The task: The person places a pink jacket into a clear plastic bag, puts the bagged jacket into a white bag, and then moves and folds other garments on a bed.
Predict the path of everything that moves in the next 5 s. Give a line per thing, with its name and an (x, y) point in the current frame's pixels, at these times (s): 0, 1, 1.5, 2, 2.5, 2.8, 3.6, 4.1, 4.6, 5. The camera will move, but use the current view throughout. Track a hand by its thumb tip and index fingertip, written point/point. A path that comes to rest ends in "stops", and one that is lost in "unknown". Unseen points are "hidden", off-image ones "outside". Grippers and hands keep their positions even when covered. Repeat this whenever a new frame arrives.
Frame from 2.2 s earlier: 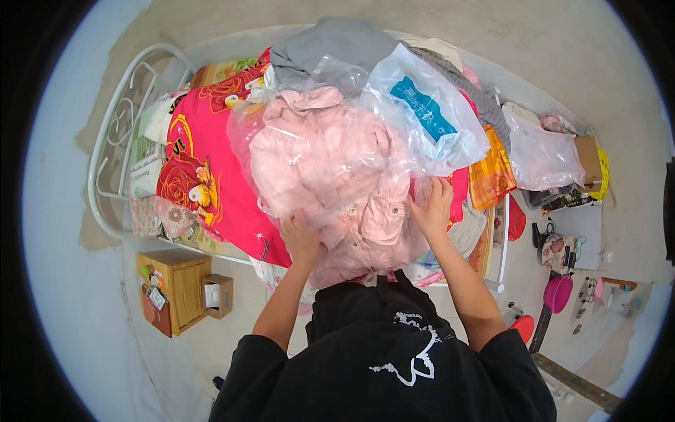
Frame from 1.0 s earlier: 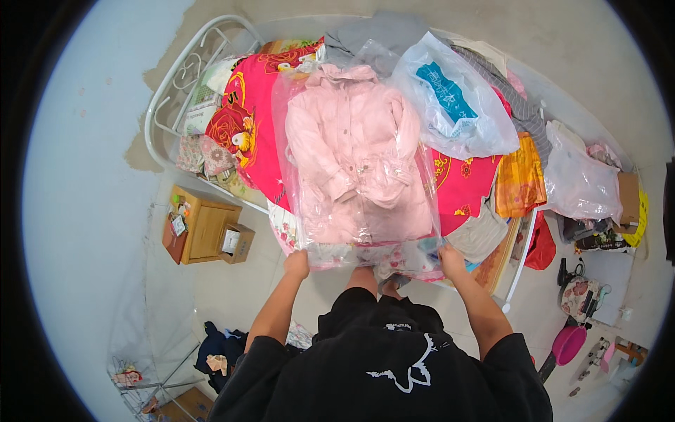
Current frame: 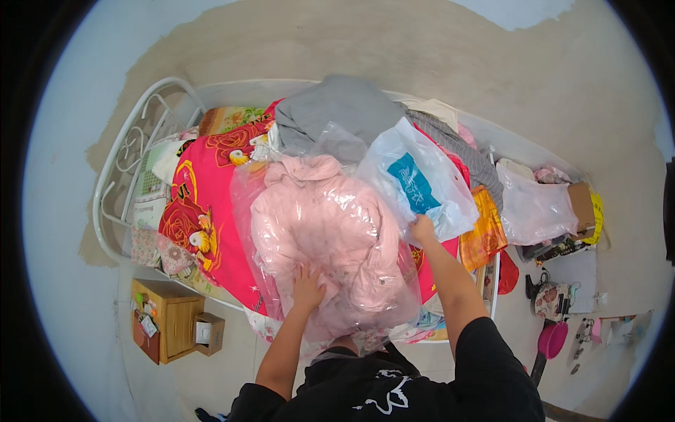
pink jacket in clear plastic cover: (327, 241) (405, 344) (405, 344) (405, 344) (405, 344) (405, 344) (354, 248) (341, 243) stops
white plastic bag with teal label: (417, 185) (358, 220) (333, 236) (338, 184) (337, 246) (341, 250) (250, 267) (246, 244) (238, 239) (255, 234)
left hand: (323, 287)/(320, 266) (299, 262)/(297, 253) (251, 286)/(250, 287) (201, 242)/(201, 237) (266, 309)/(260, 308) (256, 310)/(250, 308) (229, 316)/(220, 312) (245, 280)/(240, 276) (223, 271)/(221, 269) (272, 267)/(269, 262)
right hand: (410, 225)/(417, 211) (421, 278)/(422, 261) (440, 247)/(439, 247) (476, 209)/(475, 201) (430, 257)/(429, 257) (421, 278)/(420, 273) (389, 286)/(389, 280) (330, 203)/(327, 190) (335, 208)/(335, 208) (318, 149)/(317, 146)

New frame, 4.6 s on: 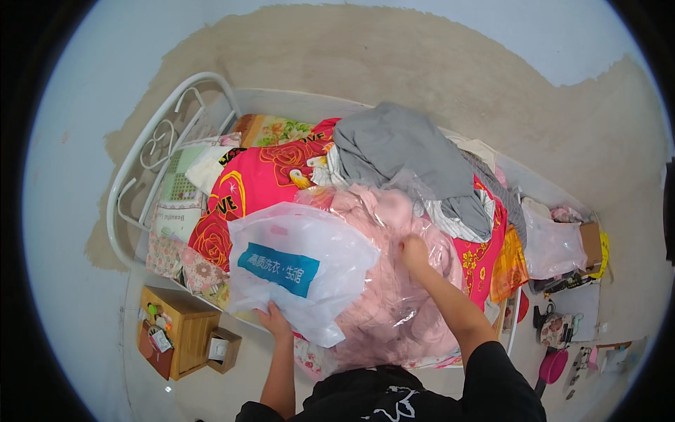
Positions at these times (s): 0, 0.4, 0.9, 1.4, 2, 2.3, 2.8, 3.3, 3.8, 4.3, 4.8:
pink jacket in clear plastic cover: (394, 279) (394, 279) (401, 274) (435, 268) (411, 254) (391, 265) (412, 269) (454, 280) (437, 282) (424, 275) (419, 276)
white plastic bag with teal label: (295, 268) (313, 264) (310, 278) (336, 288) (317, 251) (246, 290) (318, 275) (373, 268) (364, 257) (362, 252) (358, 254)
left hand: (274, 301)/(270, 297) (330, 298)/(324, 293) (327, 312)/(326, 306) (342, 320)/(342, 311) (325, 277)/(323, 274) (226, 309)/(223, 298) (237, 276)/(252, 249) (308, 257)/(293, 238) (402, 300)/(400, 273) (388, 299)/(395, 278) (373, 293)/(388, 276)
right hand: (402, 245)/(401, 244) (384, 182)/(382, 178) (373, 204)/(378, 193) (389, 170)/(394, 173) (423, 280)/(433, 282) (391, 330)/(399, 322) (399, 322)/(398, 318) (439, 312)/(427, 310) (413, 316)/(404, 314) (396, 313)/(386, 309) (394, 300)/(385, 298)

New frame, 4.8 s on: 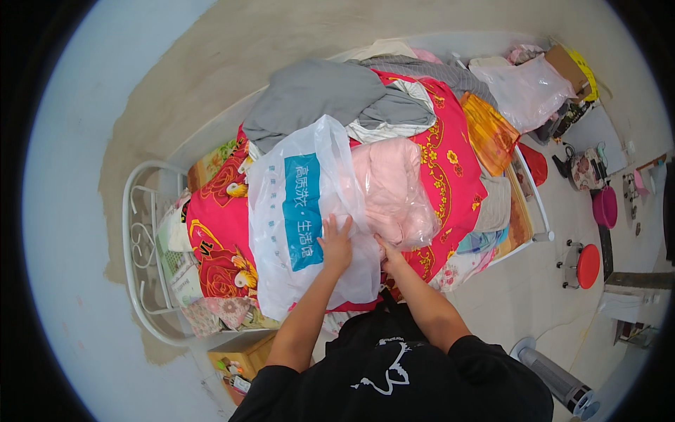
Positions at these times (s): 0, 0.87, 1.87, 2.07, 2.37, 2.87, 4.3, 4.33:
pink jacket in clear plastic cover: (390, 197) (454, 171) (394, 229) (391, 230) (389, 235) (369, 251) (391, 239) (393, 239)
white plastic bag with teal label: (311, 216) (288, 229) (307, 245) (306, 247) (306, 249) (313, 276) (335, 245) (332, 244)
left hand: (349, 241)/(350, 219) (283, 247)/(278, 236) (336, 230)/(328, 224) (320, 206)/(316, 204) (316, 181)/(314, 181) (307, 188)/(302, 189) (375, 269)/(369, 260) (370, 272)/(364, 265)
right hand: (375, 235)/(370, 237) (506, 177)/(507, 175) (417, 243)/(412, 223) (414, 252)/(407, 227) (413, 262)/(399, 237) (408, 276)/(391, 261) (400, 222)/(394, 214) (401, 220)/(393, 213)

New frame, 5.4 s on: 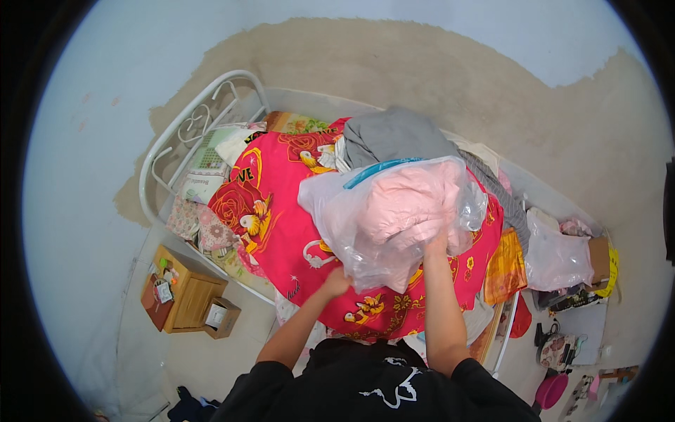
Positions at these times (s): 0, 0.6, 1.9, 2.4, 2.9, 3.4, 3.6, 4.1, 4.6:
pink jacket in clear plastic cover: (409, 209) (381, 228) (386, 225) (389, 233) (400, 273) (394, 280) (396, 278) (389, 280) (392, 286)
white plastic bag with teal label: (359, 216) (355, 224) (367, 223) (379, 235) (396, 275) (397, 282) (396, 282) (385, 284) (387, 284)
left hand: (353, 275)/(355, 268) (351, 265)/(341, 265) (358, 201)/(355, 202) (351, 202)/(351, 202) (330, 244)/(325, 252) (324, 252)/(324, 245) (342, 236)/(343, 229) (360, 239)/(367, 228) (314, 271)/(295, 253)
right hand: (435, 210)/(424, 200) (415, 255)/(411, 256) (413, 264)/(408, 263) (429, 264)/(423, 265) (445, 246)/(441, 253) (470, 266)/(471, 259) (464, 262)/(467, 256) (467, 239)/(460, 252) (466, 278)/(462, 281)

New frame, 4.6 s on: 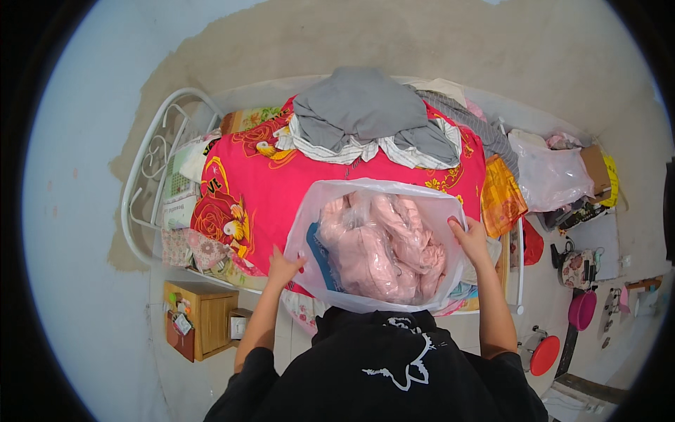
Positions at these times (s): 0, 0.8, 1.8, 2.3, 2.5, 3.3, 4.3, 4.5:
pink jacket in clear plastic cover: (380, 248) (360, 246) (386, 257) (367, 249) (364, 253) (364, 243) (362, 244) (363, 248)
white plastic bag with teal label: (374, 248) (363, 246) (368, 225) (356, 244) (357, 242) (355, 235) (354, 241) (354, 241)
left hand: (302, 256)/(280, 244) (298, 266)/(276, 263) (342, 232)/(350, 223) (345, 246)/(330, 226) (349, 245)/(338, 228) (362, 248)/(351, 234) (346, 242)/(349, 244) (348, 245)/(349, 244)
right hand: (453, 221)/(451, 224) (430, 192)/(427, 201) (403, 197)/(400, 207) (396, 220)/(394, 230) (392, 238)/(390, 241) (373, 241)/(374, 242) (382, 242)/(382, 235) (375, 238)/(378, 233)

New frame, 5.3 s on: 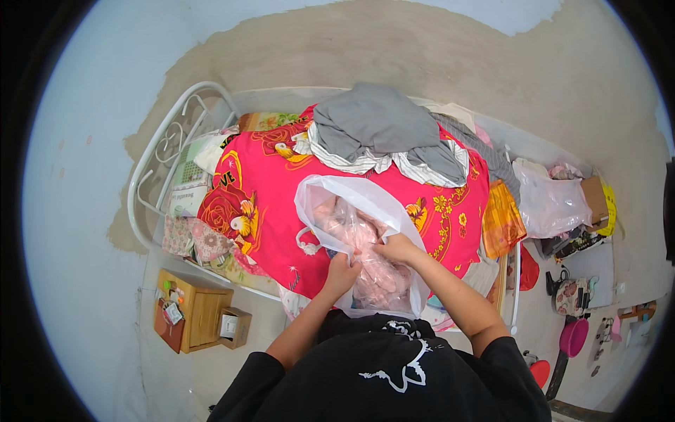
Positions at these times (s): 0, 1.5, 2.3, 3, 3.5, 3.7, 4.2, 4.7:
pink jacket in clear plastic cover: (366, 253) (379, 236) (381, 217) (368, 228) (417, 244) (465, 280) (531, 333) hidden
white plastic bag with teal label: (364, 245) (390, 248) (374, 219) (357, 231) (418, 257) (473, 278) (533, 325) (581, 305)
left hand: (357, 264)/(356, 256) (367, 257)/(372, 259) (300, 222)/(307, 241) (307, 206)/(315, 215) (410, 238)/(402, 259) (456, 282)/(445, 300) (518, 314)/(506, 327) (561, 297)/(549, 307)
right hand: (375, 249)/(375, 222) (379, 260)/(379, 251) (389, 305)/(382, 291) (391, 320)/(395, 312) (498, 302)/(501, 300) (535, 304)/(537, 301) (564, 296)/(565, 292) (609, 305)/(610, 306)

